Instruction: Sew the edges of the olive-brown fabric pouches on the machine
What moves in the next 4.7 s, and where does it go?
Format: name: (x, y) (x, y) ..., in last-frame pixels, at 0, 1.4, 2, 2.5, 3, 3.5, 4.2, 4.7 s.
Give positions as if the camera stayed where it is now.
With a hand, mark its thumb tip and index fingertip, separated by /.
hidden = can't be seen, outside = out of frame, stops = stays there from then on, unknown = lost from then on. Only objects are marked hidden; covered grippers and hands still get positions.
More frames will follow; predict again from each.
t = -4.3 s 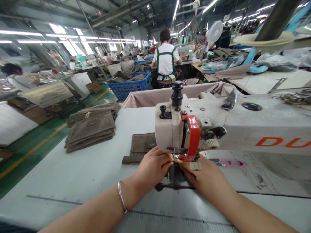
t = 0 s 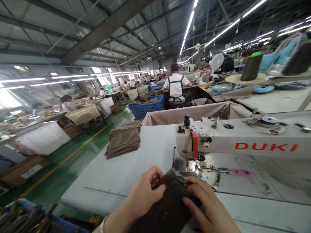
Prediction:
olive-brown fabric pouch: (168, 204) (161, 174) (167, 173) (167, 173) (167, 174) (167, 174) (168, 172) (169, 172)
left hand: (166, 187)/(167, 183) (180, 160)/(180, 157) (183, 172)/(190, 167) (186, 173)/(192, 169) (185, 173)/(191, 170) (185, 173)/(191, 169) (186, 177)/(191, 168) (182, 186)/(192, 177)
right hand: (188, 200)/(187, 196) (187, 188)/(182, 189) (195, 193)/(186, 188) (196, 193)/(187, 189) (196, 194)/(187, 189) (196, 193)/(188, 191) (203, 193)/(190, 187) (201, 173)/(204, 173)

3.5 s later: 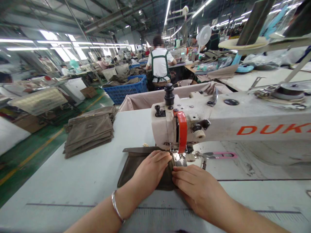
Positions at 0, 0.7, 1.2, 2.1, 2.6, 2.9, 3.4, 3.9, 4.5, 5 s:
olive-brown fabric pouch: (146, 169) (147, 167) (149, 167) (149, 157) (149, 157) (149, 156) (148, 144) (148, 141) (148, 184) (155, 190)
left hand: (168, 165)/(175, 159) (169, 168)/(175, 158) (164, 181)/(175, 169) (171, 177)/(179, 172) (172, 177)/(177, 176) (170, 177)/(177, 177) (170, 160)/(173, 161) (168, 153)/(172, 154) (167, 166)/(174, 159) (147, 175)/(139, 165)
right hand: (180, 187)/(171, 185) (188, 186)/(173, 182) (185, 161)/(189, 160) (183, 188)/(174, 185) (187, 185)/(184, 188) (187, 185)/(175, 180) (183, 174)/(174, 163) (183, 173)/(175, 165) (186, 179)/(174, 172) (188, 177)/(175, 172)

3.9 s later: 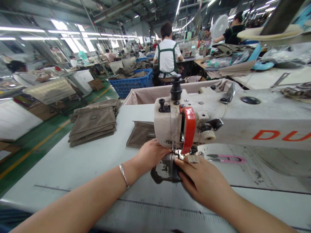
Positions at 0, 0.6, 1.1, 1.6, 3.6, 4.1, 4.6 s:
olive-brown fabric pouch: (150, 137) (147, 180) (153, 187) (157, 188) (156, 175) (156, 158) (154, 147)
left hand: (169, 150)/(173, 152) (167, 163)/(175, 157) (146, 170)/(139, 160) (140, 174)/(141, 176) (173, 217)/(178, 219) (170, 193)/(177, 190) (170, 168)/(175, 168)
right hand: (184, 173)/(176, 163) (186, 179)/(174, 170) (188, 178)/(175, 171) (180, 192)/(176, 190) unknown

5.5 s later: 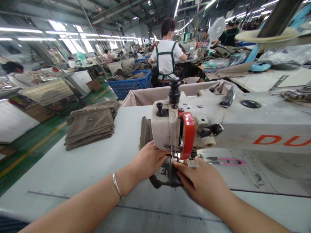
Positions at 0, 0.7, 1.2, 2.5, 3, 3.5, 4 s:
olive-brown fabric pouch: (150, 137) (154, 187) (149, 175) (151, 143) (148, 152) (145, 147) (146, 146)
left hand: (168, 156)/(173, 154) (176, 215)/(184, 187) (169, 198)/(184, 184) (163, 163)/(169, 161) (172, 168)/(176, 168) (171, 160)/(174, 160) (170, 160)/(172, 161)
right hand: (181, 172)/(174, 165) (190, 187)/(184, 191) (190, 181)/(176, 178) (190, 164)/(187, 162) (181, 171)/(178, 174) (181, 163)/(176, 162) (181, 163)/(177, 163)

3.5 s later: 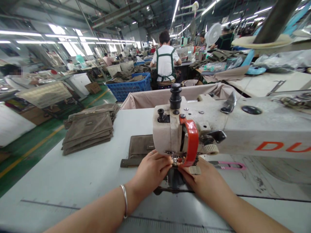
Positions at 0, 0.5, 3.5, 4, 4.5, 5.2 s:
olive-brown fabric pouch: (146, 151) (146, 151) (88, 130) stops
olive-brown fabric pouch: hidden hidden (137, 195) (151, 183) outside outside
left hand: (172, 165)/(174, 165) (171, 165)/(173, 165) (138, 192)/(140, 169) unknown
right hand: (182, 168)/(176, 166) (182, 168)/(177, 168) (156, 217)/(149, 195) (153, 209)/(161, 196) outside outside

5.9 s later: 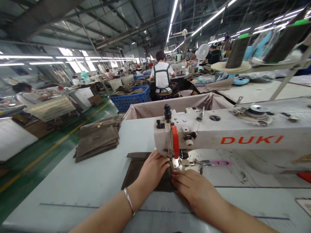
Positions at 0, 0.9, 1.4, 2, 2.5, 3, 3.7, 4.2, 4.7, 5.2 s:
olive-brown fabric pouch: (148, 172) (149, 174) (150, 173) (150, 173) (151, 162) stops
left hand: (169, 163)/(172, 159) (169, 168)/(175, 164) (172, 193)/(177, 185) (170, 188)/(180, 181) (171, 178)/(178, 173) (171, 177)/(175, 176) (168, 168)/(172, 168) (164, 167)/(168, 163) (171, 176)/(175, 170) (173, 175)/(176, 172)
right hand: (179, 188)/(170, 183) (179, 194)/(173, 193) (206, 180)/(191, 177) (182, 200)/(178, 203) (181, 196)/(173, 193) (185, 186)/(176, 182) (180, 178)/(176, 173) (177, 174)/(176, 177) (178, 179)/(174, 180) (179, 182)/(174, 183)

